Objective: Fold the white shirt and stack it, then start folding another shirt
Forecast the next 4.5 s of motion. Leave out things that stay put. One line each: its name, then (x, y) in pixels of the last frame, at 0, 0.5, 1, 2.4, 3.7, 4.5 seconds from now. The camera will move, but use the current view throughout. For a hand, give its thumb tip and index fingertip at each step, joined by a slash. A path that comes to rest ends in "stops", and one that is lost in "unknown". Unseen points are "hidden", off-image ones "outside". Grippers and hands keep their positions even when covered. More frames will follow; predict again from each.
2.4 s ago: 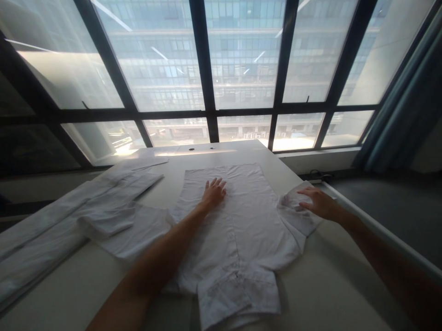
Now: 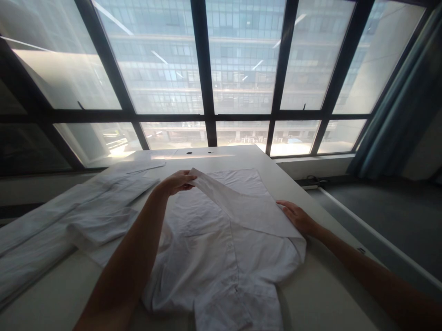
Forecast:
left hand: (202, 177)/(199, 176) (192, 172)/(187, 170) unknown
right hand: (282, 207)/(275, 204) (280, 207)/(273, 204) (275, 204)/(271, 199) (277, 202)/(272, 199) (270, 212)/(265, 203) (269, 213)/(262, 204)

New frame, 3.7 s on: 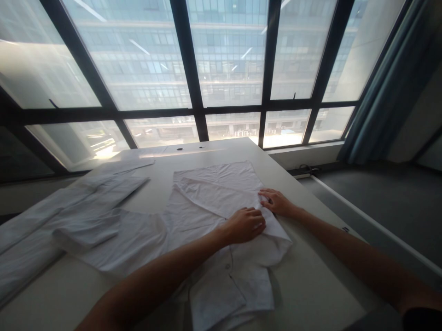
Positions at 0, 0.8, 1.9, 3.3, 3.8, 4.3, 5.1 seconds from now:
left hand: (265, 226)/(263, 226) (258, 225)/(263, 209) (264, 239)/(272, 224) (245, 209)/(247, 198) unknown
right hand: (262, 202)/(257, 194) (261, 203)/(254, 195) (269, 211)/(259, 199) (269, 228)/(260, 212) (269, 229)/(260, 212) (270, 230)/(260, 214) (261, 207)/(258, 195)

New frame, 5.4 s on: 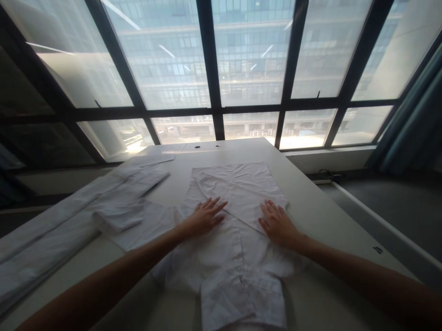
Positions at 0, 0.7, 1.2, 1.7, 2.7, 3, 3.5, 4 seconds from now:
white long-sleeved shirt: (238, 228) (238, 228) (238, 228) (238, 228) (238, 228) (238, 228) (235, 222) (228, 227)
left hand: (225, 217)/(227, 203) (223, 211)/(223, 199) (209, 203)/(210, 193) (201, 200)/(203, 193) (135, 214)/(137, 203) (137, 214)/(135, 206) (134, 211)/(133, 207) (135, 205)/(133, 204)
right hand: (262, 218)/(261, 205) (262, 209)/(261, 197) unknown

